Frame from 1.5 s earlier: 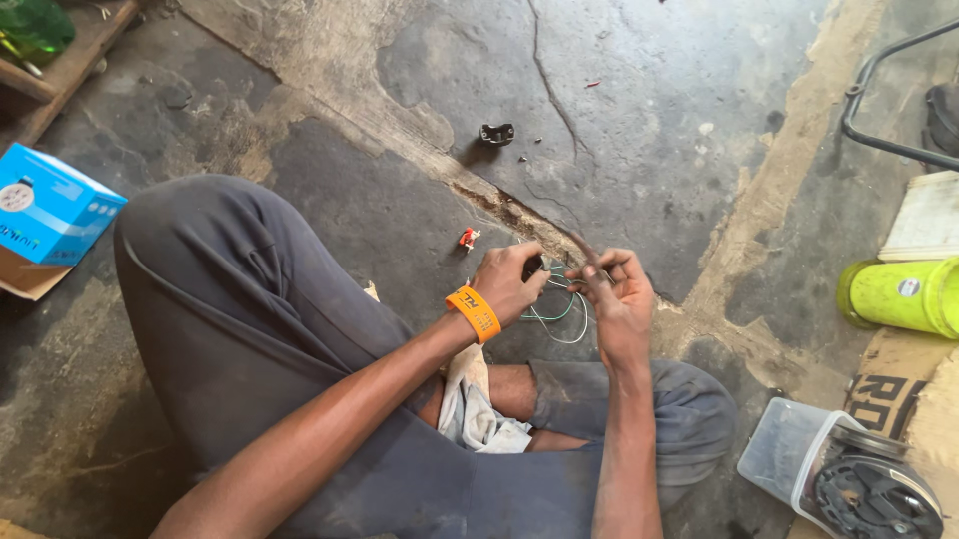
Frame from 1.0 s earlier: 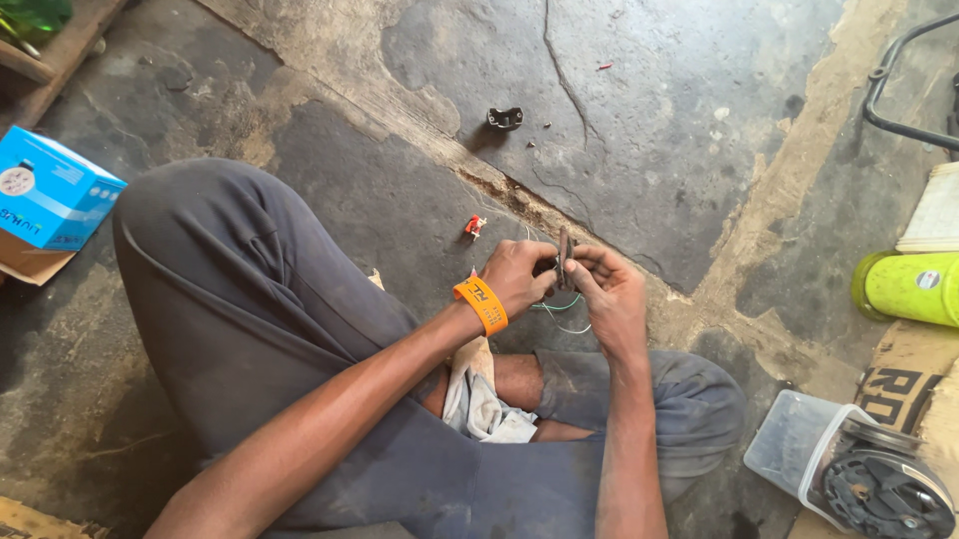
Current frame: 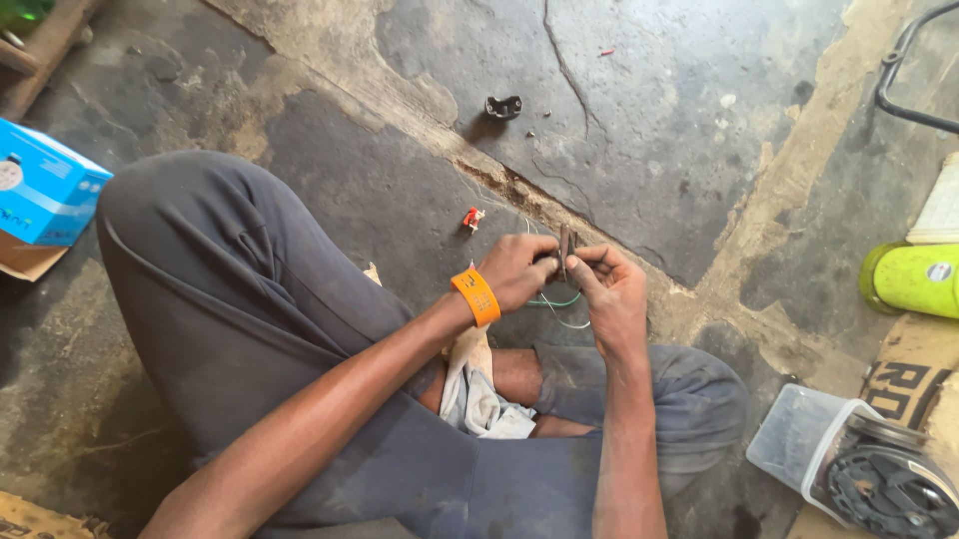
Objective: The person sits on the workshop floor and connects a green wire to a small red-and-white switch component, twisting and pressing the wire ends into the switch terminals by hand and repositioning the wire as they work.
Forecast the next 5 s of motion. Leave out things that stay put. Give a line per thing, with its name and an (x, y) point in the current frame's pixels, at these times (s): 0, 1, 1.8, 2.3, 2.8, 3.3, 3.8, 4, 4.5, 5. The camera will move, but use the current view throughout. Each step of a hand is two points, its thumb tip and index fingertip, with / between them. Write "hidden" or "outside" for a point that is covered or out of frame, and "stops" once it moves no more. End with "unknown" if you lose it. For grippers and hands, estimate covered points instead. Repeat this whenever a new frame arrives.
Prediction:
green and white wires with small black switch: (553, 289) (550, 294) (535, 275) (534, 280) (534, 286) (522, 290) stops
small metal wire cutter: (565, 252) (570, 245) (564, 228) (561, 218) (555, 223) (545, 236) (539, 237) (536, 237) (542, 230) (541, 230)
left hand: (553, 261)/(559, 262) (566, 248)/(558, 267) (547, 227)/(543, 237) (572, 221)/(561, 218) (547, 234)/(545, 234) (541, 245)/(535, 260) (536, 235)/(533, 253) (531, 234)/(528, 251) (523, 234)/(516, 239) (530, 229)/(524, 234)
right hand: (570, 260)/(571, 253) (571, 252)/(566, 245) (551, 233)/(550, 228) (553, 212)/(556, 209) (550, 232)/(549, 229) (542, 242)/(542, 246) stops

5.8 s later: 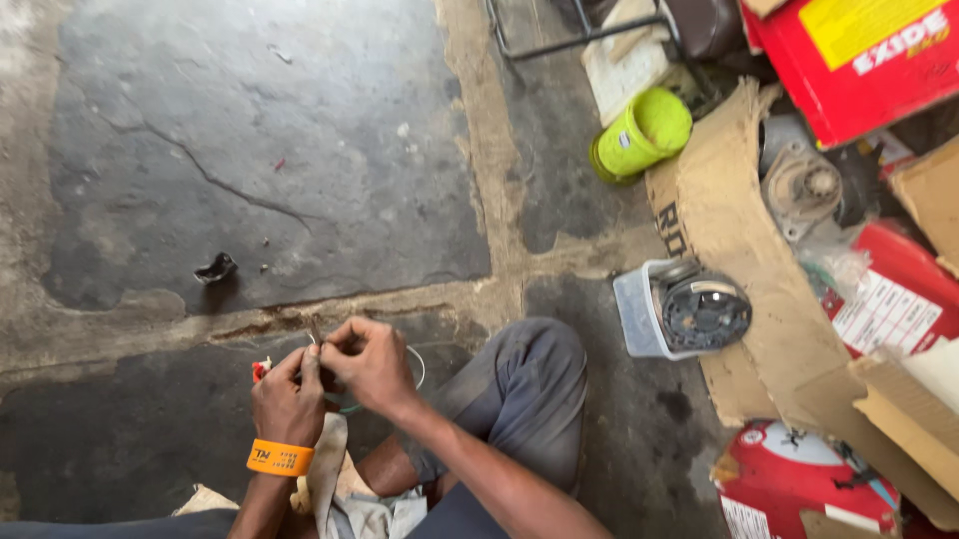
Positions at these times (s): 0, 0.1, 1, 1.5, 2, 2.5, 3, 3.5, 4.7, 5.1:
green and white wires with small black switch: (342, 398) (338, 398) (360, 362) (368, 366) (383, 353) (378, 356) (372, 357) (370, 358) (363, 365) (359, 366)
small metal wire cutter: (318, 338) (317, 341) (358, 331) (361, 320) (371, 306) (363, 315) (364, 314) (367, 305) (353, 314) (356, 330)
left hand: (313, 342)/(323, 351) (312, 346)/(323, 353) (314, 325)/(340, 338) (328, 341)/(356, 328) (361, 333)/(368, 312) (355, 320)/(359, 318) (351, 319)/(355, 312) (357, 322)/(356, 314) (345, 325)/(348, 325) (340, 322)/(342, 320)
right hand: (320, 350)/(329, 353) (322, 351)/(329, 352) (376, 329)/(372, 327) (368, 317)/(356, 310) (375, 304)/(363, 290) (366, 314)/(354, 292) (364, 315)/(357, 295) (368, 309)/(367, 303) (357, 317)/(357, 318) (352, 320)/(354, 324)

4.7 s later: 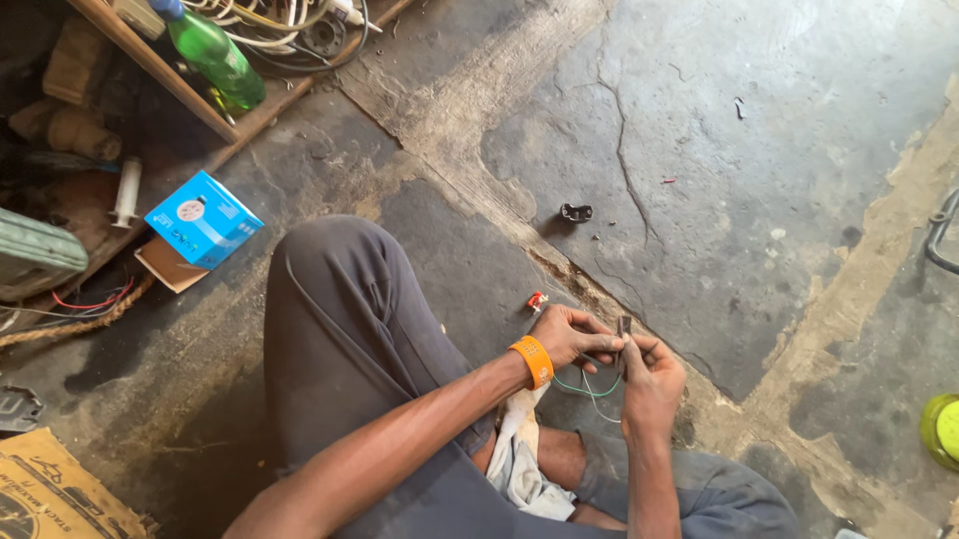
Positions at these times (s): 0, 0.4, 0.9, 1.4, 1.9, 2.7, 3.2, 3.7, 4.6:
green and white wires with small black switch: (593, 376) (589, 373) (588, 372) (581, 370) (576, 363) stops
small metal wire cutter: (623, 337) (614, 349) (616, 337) (606, 350) hidden hidden hidden hidden hidden
left hand: (614, 339)/(610, 339) (611, 333)/(609, 332) (611, 333)/(609, 327) (605, 327)/(605, 327) (599, 327)/(599, 328) stops
right hand: (625, 341)/(622, 341) (619, 339)/(617, 344) (621, 334)/(618, 335) (617, 333)/(617, 317) (607, 336)/(608, 324) (600, 337)/(599, 331) (598, 338)/(597, 333) (599, 337)/(600, 331) (602, 336)/(605, 331)

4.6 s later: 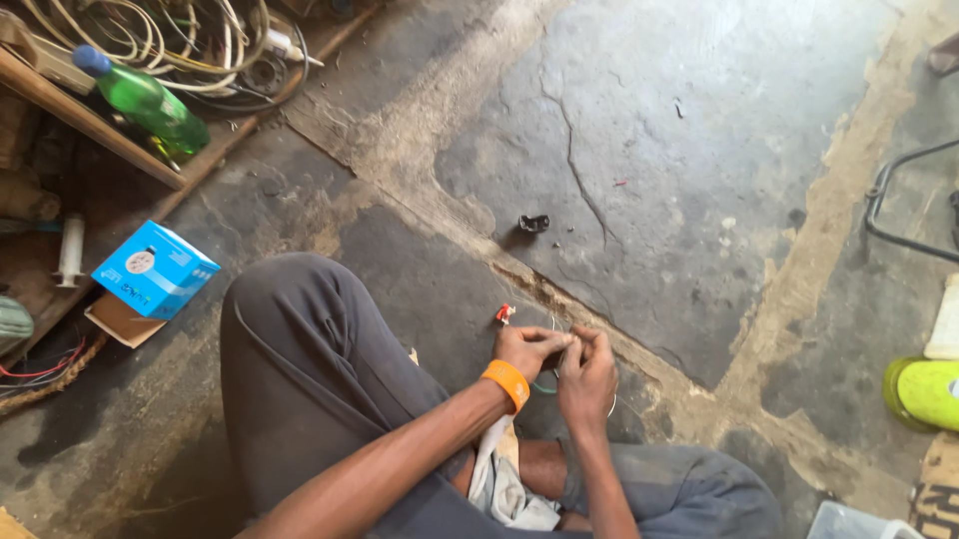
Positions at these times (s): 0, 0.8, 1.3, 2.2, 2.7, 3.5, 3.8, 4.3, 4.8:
green and white wires with small black switch: (548, 370) (545, 369) (551, 369) (550, 369) (546, 367) (559, 371) (584, 379) stops
left hand: (565, 335)/(565, 335) (565, 334)/(565, 337) (566, 333)/(566, 337) (562, 335)/(564, 337) (563, 336)/(565, 339) (568, 348)/(571, 352) (583, 351)/(592, 354) (585, 347)/(598, 351) (576, 343)/(588, 344)
right hand: (572, 343)/(575, 337) (571, 340)/(575, 336) (577, 340)/(578, 333) (573, 341)/(576, 336) (576, 337)/(579, 333) (589, 336)/(591, 334) (619, 332)/(617, 327) (617, 334)/(614, 321) (620, 335)/(621, 319)

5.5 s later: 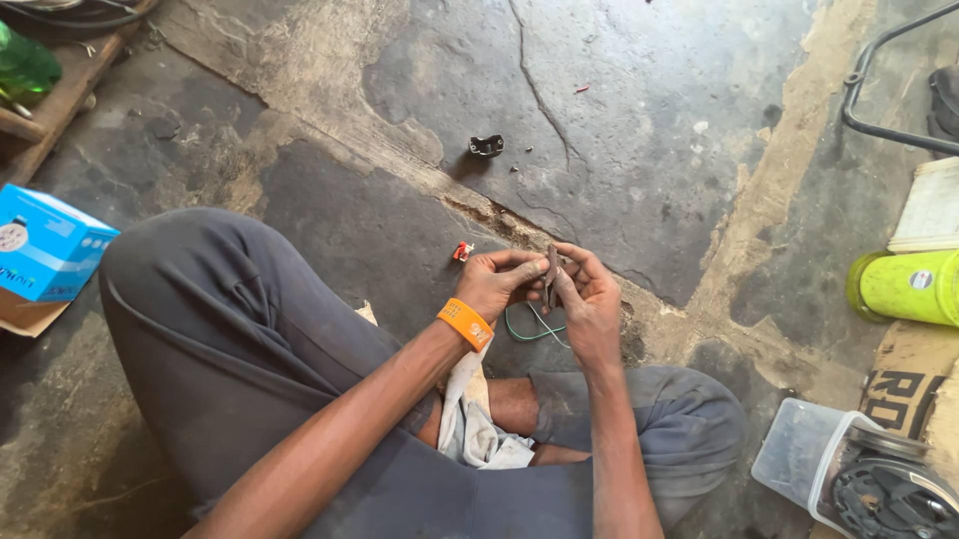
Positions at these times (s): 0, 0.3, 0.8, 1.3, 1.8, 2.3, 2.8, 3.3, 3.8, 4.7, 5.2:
right hand: (555, 270)/(555, 246) (551, 271)/(548, 251) (545, 265)/(544, 259) (545, 258)/(543, 258) (539, 262)/(537, 260) (568, 264)/(564, 257) (563, 268)/(562, 254) (557, 275)/(552, 266) stops

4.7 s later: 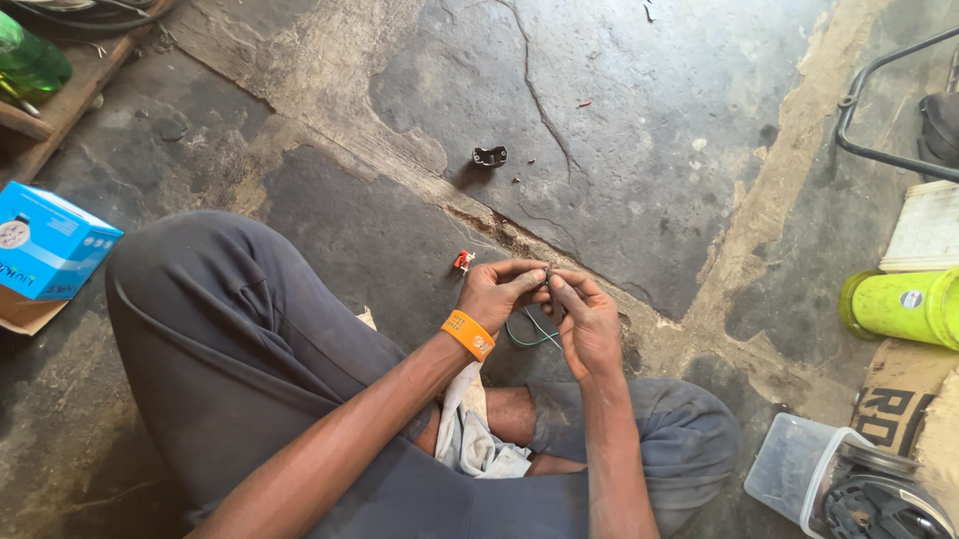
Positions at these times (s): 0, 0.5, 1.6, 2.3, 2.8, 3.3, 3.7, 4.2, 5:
small metal wire cutter: (551, 295) (546, 295) hidden (550, 293) (542, 301) (538, 301) (535, 301) (532, 301) (542, 300)
right hand: (560, 283)/(554, 273) (554, 287)/(550, 273) (548, 279)/(547, 270) (556, 277)/(555, 269) (544, 280)/(543, 272) stops

